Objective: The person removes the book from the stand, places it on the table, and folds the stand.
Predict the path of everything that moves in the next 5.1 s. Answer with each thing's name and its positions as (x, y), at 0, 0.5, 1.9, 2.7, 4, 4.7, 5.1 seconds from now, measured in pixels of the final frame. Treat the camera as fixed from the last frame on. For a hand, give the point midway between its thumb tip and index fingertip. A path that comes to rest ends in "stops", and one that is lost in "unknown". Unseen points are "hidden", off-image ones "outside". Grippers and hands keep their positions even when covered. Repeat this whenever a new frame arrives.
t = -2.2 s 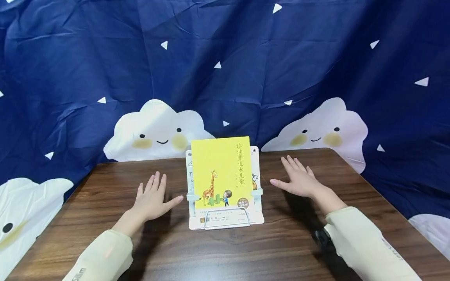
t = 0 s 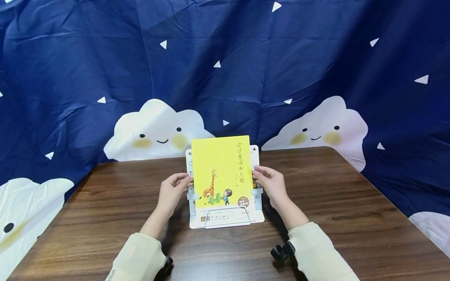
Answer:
yellow book with giraffe cover: (223, 180) (223, 179) (221, 173) (221, 160) (232, 138) (256, 147) (268, 155)
left hand: (195, 176) (199, 181) (199, 176) (199, 164) (204, 145) (227, 150) (241, 155)
right hand: (259, 169) (256, 173) (255, 168) (257, 155) (271, 135) (293, 140) (306, 146)

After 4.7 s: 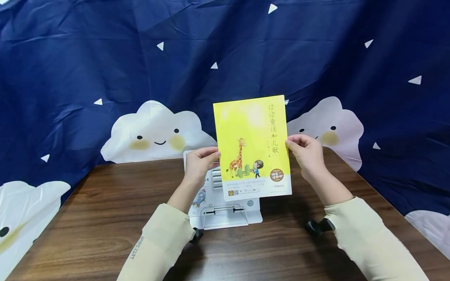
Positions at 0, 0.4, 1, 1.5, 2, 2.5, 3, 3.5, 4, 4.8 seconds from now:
yellow book with giraffe cover: (253, 148) (266, 156) (281, 165) (295, 174) (300, 181) (302, 190) (302, 195) (303, 200) (303, 204) (302, 205)
left hand: (224, 151) (238, 156) (254, 164) (268, 172) (277, 179) (280, 187) (281, 193) (281, 200) stops
right hand: (290, 140) (303, 146) (317, 156) (327, 163) (333, 170) (332, 181) (332, 187) (332, 191) stops

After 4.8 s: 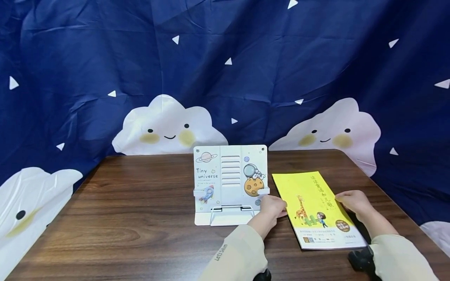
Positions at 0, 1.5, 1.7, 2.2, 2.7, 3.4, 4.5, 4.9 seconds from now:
left hand: (291, 204) (292, 203) (291, 202) (288, 192) (278, 181) (252, 167) (212, 164) (195, 165)
right hand: (343, 198) (344, 191) (342, 185) (335, 177) (325, 168) (302, 162) (280, 170) (277, 172)

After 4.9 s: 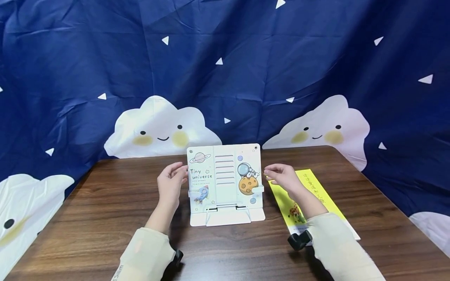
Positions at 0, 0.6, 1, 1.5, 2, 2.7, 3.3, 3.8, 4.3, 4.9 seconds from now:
white folding book stand: (225, 184) (226, 184) (225, 184) (226, 184) (225, 184) (223, 188) (223, 191) (224, 195) (225, 196) (227, 197)
left hand: (189, 165) (194, 176) (196, 177) (196, 178) (196, 182) (197, 195) (202, 207) (211, 217) (222, 222) (236, 225)
right hand: (270, 170) (265, 173) (265, 173) (264, 174) (263, 172) (259, 167) (253, 163) (246, 162) (239, 161) (232, 160)

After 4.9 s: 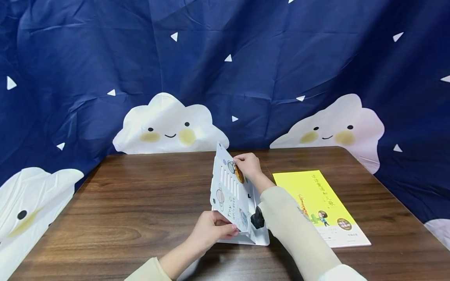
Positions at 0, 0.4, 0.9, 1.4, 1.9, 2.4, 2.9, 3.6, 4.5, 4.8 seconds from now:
left hand: (242, 226) (247, 224) (249, 223) (248, 223) (239, 222) (221, 209) (215, 202) (216, 187) (236, 199) (235, 199)
right hand: (239, 159) (237, 159) (237, 158) (238, 159) (241, 159) (248, 166) (253, 185) (243, 212) (243, 216) (239, 212)

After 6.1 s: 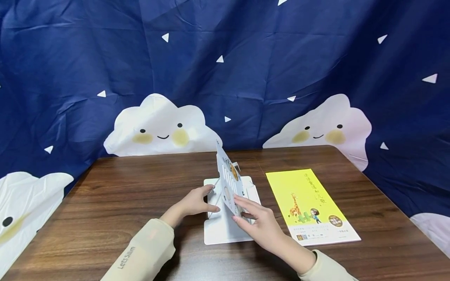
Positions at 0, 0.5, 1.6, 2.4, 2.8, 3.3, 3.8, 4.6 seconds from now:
white folding book stand: (231, 194) (235, 193) (246, 195) (249, 195) (249, 195) (249, 195) (247, 195) (229, 194)
right hand: (239, 209) (247, 206) (261, 205) (263, 204) (263, 204) (264, 205) (261, 206) (236, 211)

